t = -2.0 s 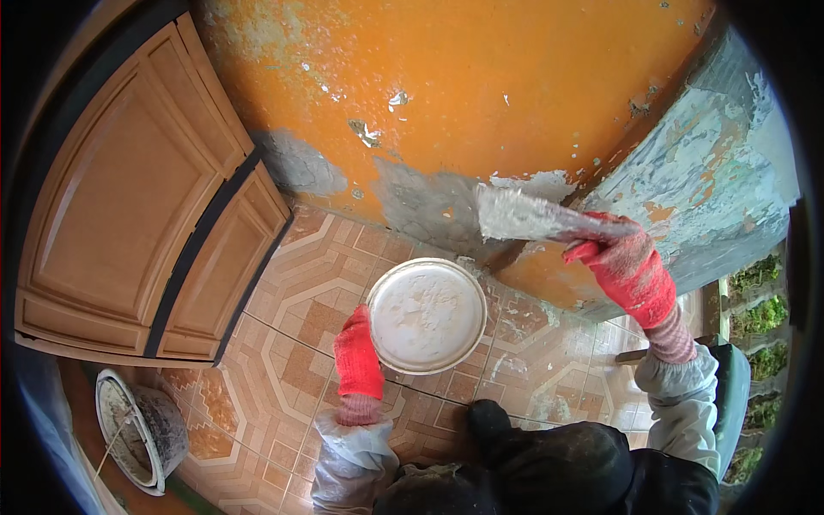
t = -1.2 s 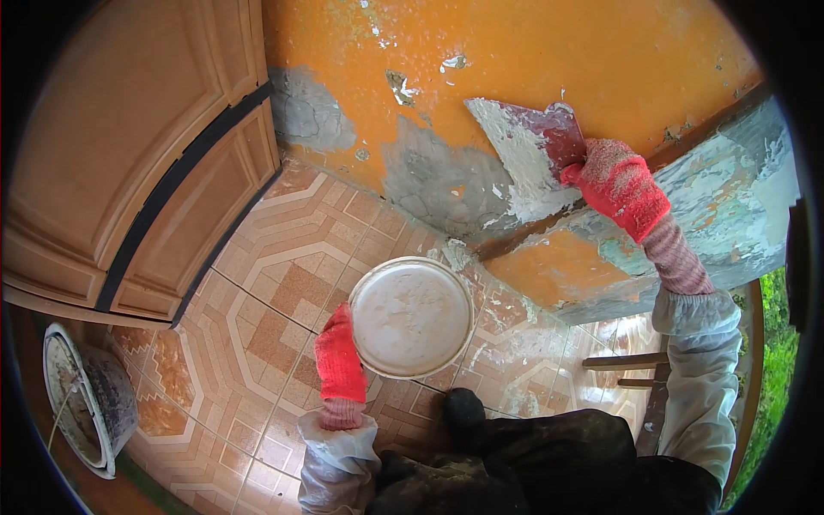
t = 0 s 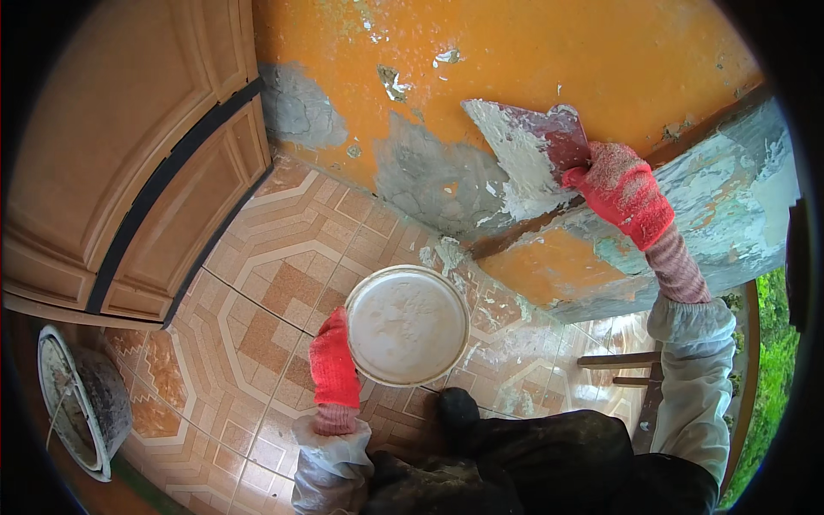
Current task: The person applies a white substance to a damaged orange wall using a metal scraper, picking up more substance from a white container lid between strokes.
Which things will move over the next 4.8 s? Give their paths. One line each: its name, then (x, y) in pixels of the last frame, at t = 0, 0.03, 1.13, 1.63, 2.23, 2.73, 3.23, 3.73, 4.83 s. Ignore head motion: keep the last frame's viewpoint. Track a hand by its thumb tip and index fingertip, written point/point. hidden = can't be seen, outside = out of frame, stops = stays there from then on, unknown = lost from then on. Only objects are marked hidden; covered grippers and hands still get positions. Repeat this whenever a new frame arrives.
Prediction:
white round container lid: (407, 326) (407, 326) (406, 329) (404, 328) (405, 322) (397, 306) (374, 310) (373, 312) (375, 318)
reddish metal scraper: (530, 147) (530, 147) (525, 162) (524, 163) (533, 161) (514, 171) (424, 324) stops
left hand: (337, 312)/(353, 321) (336, 312)/(353, 321) (335, 313)/(354, 322) (333, 313)/(352, 321) (332, 315)/(343, 320) (341, 319)/(327, 295) (331, 308)/(326, 299) (328, 308)/(324, 302) (338, 305)/(329, 295)
right hand: (570, 175)/(582, 163) (567, 174)/(579, 162) (561, 188)/(572, 172) (566, 180)/(578, 164) (568, 182)/(579, 167) (547, 217)/(557, 205) (462, 325)/(452, 307) (456, 326)/(448, 310) (445, 299)/(449, 279)

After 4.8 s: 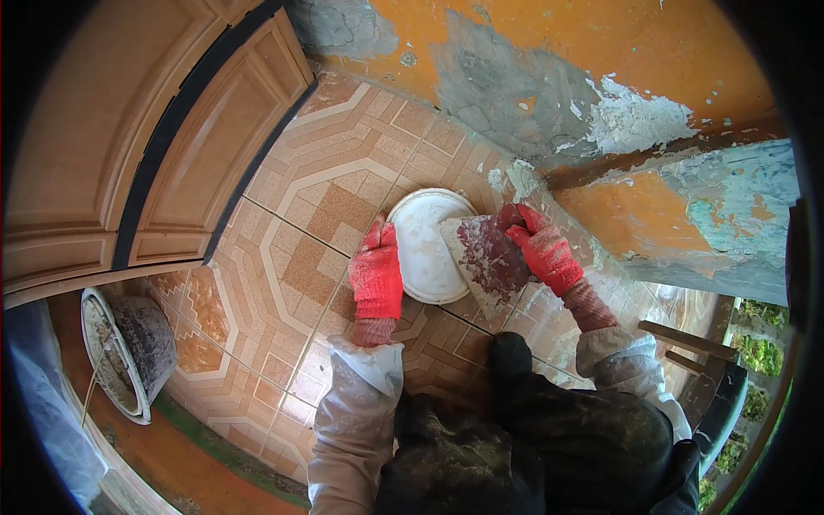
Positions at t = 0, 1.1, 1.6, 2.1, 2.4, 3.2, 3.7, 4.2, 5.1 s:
white round container lid: (433, 246) (440, 250) (443, 253) (438, 254) (437, 252) (441, 251) (442, 251) (434, 241) (428, 211)
reddish metal scraper: (488, 256) (489, 265) (490, 259) (496, 245) (482, 254) (496, 263) (487, 268) (500, 292) (502, 299)
left hand: (390, 231)/(382, 218) (402, 215)/(396, 207) (408, 217)/(400, 208) (405, 220)/(400, 206) (411, 211)/(404, 201) (417, 207)/(410, 199) (422, 205)/(416, 199) (418, 193)/(409, 186) (396, 196)/(386, 171)
right hand: (513, 231)/(519, 208) (498, 241)/(498, 223) (500, 235)/(499, 213) (508, 219)/(509, 202) (494, 227)/(493, 205) (505, 239)/(501, 214) (496, 246)/(492, 222) (511, 258)/(509, 235) (514, 261)/(507, 249)

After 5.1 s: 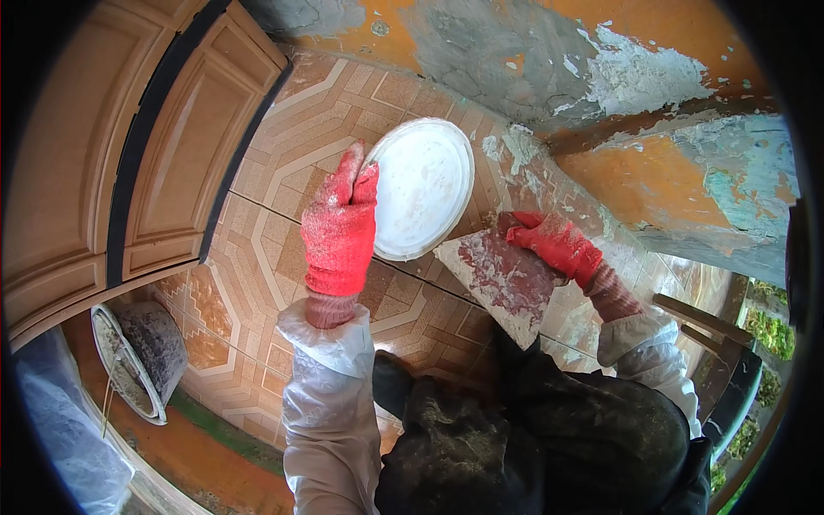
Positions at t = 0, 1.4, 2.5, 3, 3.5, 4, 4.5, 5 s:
white round container lid: (415, 189) (401, 226) (418, 243) (405, 249) (399, 239) (394, 240) (418, 255) (425, 256)
reddish metal scraper: (505, 277) (482, 252) (494, 219) (507, 237) (505, 247) (503, 250) (490, 259) (486, 255)
left hand: (379, 176)/(367, 151) (407, 268)/(397, 269) (377, 252)/(374, 255) (359, 212)/(354, 195) (365, 187)/(365, 179) (361, 191)/(362, 181) (366, 243)/(357, 227) (376, 254)/(360, 236)
right hand: (515, 236)/(509, 223) (508, 215)/(515, 217) (514, 183)/(513, 168) (520, 205)/(523, 185) (519, 215)/(522, 192) (523, 220)/(526, 203) (514, 225)/(519, 213) (511, 219)/(520, 205)

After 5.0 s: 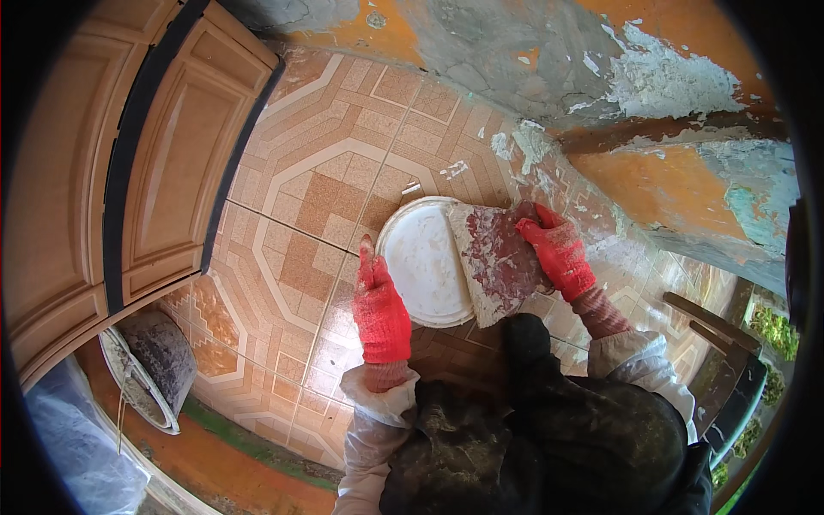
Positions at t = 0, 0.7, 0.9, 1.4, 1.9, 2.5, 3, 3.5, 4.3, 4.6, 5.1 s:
white round container lid: (433, 261) (441, 266) (442, 269) (435, 245) (437, 239) (441, 238) (447, 236) (443, 238) (441, 235) (436, 231) (433, 227)
reddish metal scraper: (496, 257) (469, 253) (460, 263) (490, 270) (462, 239) (466, 254) (509, 256) (495, 266) (486, 264) (509, 267) (474, 292)
left hand: (382, 261)/(364, 241) (392, 262)/(378, 237) (389, 253)/(379, 235) (349, 245)/(355, 234) (407, 282)/(371, 256) (403, 273)/(370, 247) (403, 262)/(378, 251) (394, 245)/(386, 240) (390, 197)/(388, 201) (376, 195)/(376, 199) (382, 194)/(377, 198)
right hand: (522, 221)/(530, 204) (489, 215)/(490, 192) (479, 224)/(475, 200) (509, 230)/(510, 210) (478, 202)/(478, 180) (484, 215)/(482, 190) (533, 229)/(538, 206) (526, 233)/(529, 204) (506, 228)/(505, 196) (530, 229)/(523, 201) (494, 258)/(489, 226)

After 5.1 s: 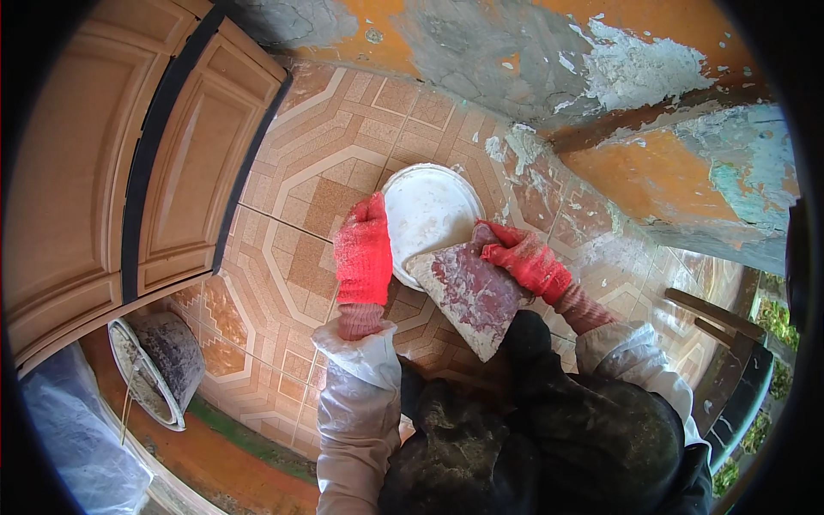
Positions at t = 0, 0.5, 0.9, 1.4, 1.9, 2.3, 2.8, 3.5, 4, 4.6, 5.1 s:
white round container lid: (430, 227) (423, 235) (428, 234) (424, 234) (430, 240) (434, 243) (441, 246) (437, 244) (442, 247) (441, 254) (470, 226)
reddish metal scraper: (471, 288) (477, 261) (480, 253) (517, 248) (502, 246) (498, 241) (489, 242) (502, 237) (486, 250) (475, 263) (520, 259)
left hand: (380, 196)/(377, 201) (366, 212)/(369, 220) (374, 214)/(374, 216) (376, 236)/(370, 226) (391, 267)/(381, 261) (427, 332)/(429, 316) (400, 270)/(385, 257) (401, 261)/(387, 238) (404, 261)/(392, 240) (383, 249)/(388, 241) (375, 217)/(403, 208)
right hand: (489, 254)/(484, 225) (500, 224)/(501, 198) (503, 222)/(506, 195) (541, 220)/(543, 206) (527, 219)/(529, 212) (523, 211)/(517, 210) (510, 200)/(514, 187) (517, 194)/(515, 179) (508, 214)/(508, 182) (505, 233)/(499, 195) (583, 259)/(563, 228)

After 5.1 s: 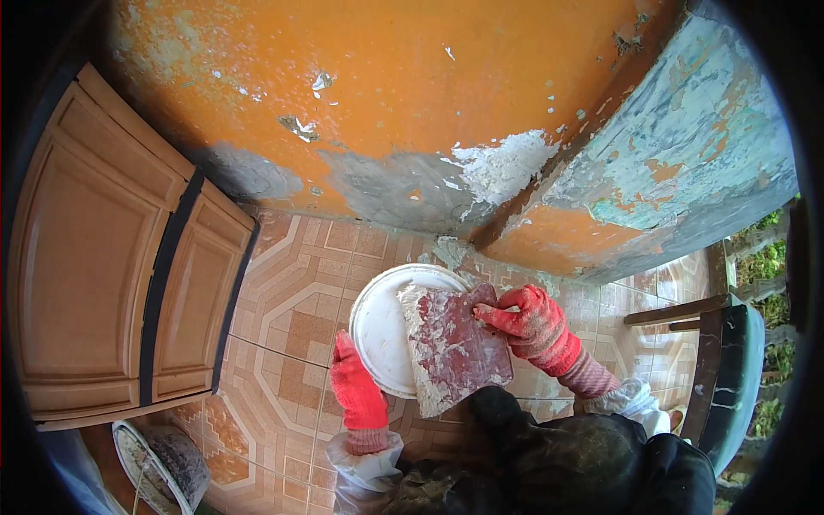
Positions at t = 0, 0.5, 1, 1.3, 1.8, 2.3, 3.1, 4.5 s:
white round container lid: (412, 331) (442, 324) (428, 337) (431, 336) (434, 339) (431, 341) (429, 346) (428, 348)
reddish metal scraper: (455, 345) (546, 200) (484, 142) (474, 143) (469, 140) (469, 134) (467, 129) (451, 134)
left hand: (337, 338)/(358, 328) (357, 337)/(382, 326) (350, 350)/(379, 340) (353, 349)/(381, 340) (355, 349)/(384, 339) (353, 351)/(379, 341) stops
right hand: (509, 329)/(481, 312) (607, 222)/(599, 199) (550, 157)/(557, 136) (544, 144)/(551, 124) (535, 136)/(544, 119) (541, 129)/(554, 116) (548, 107)/(554, 92) (522, 122)/(534, 107)

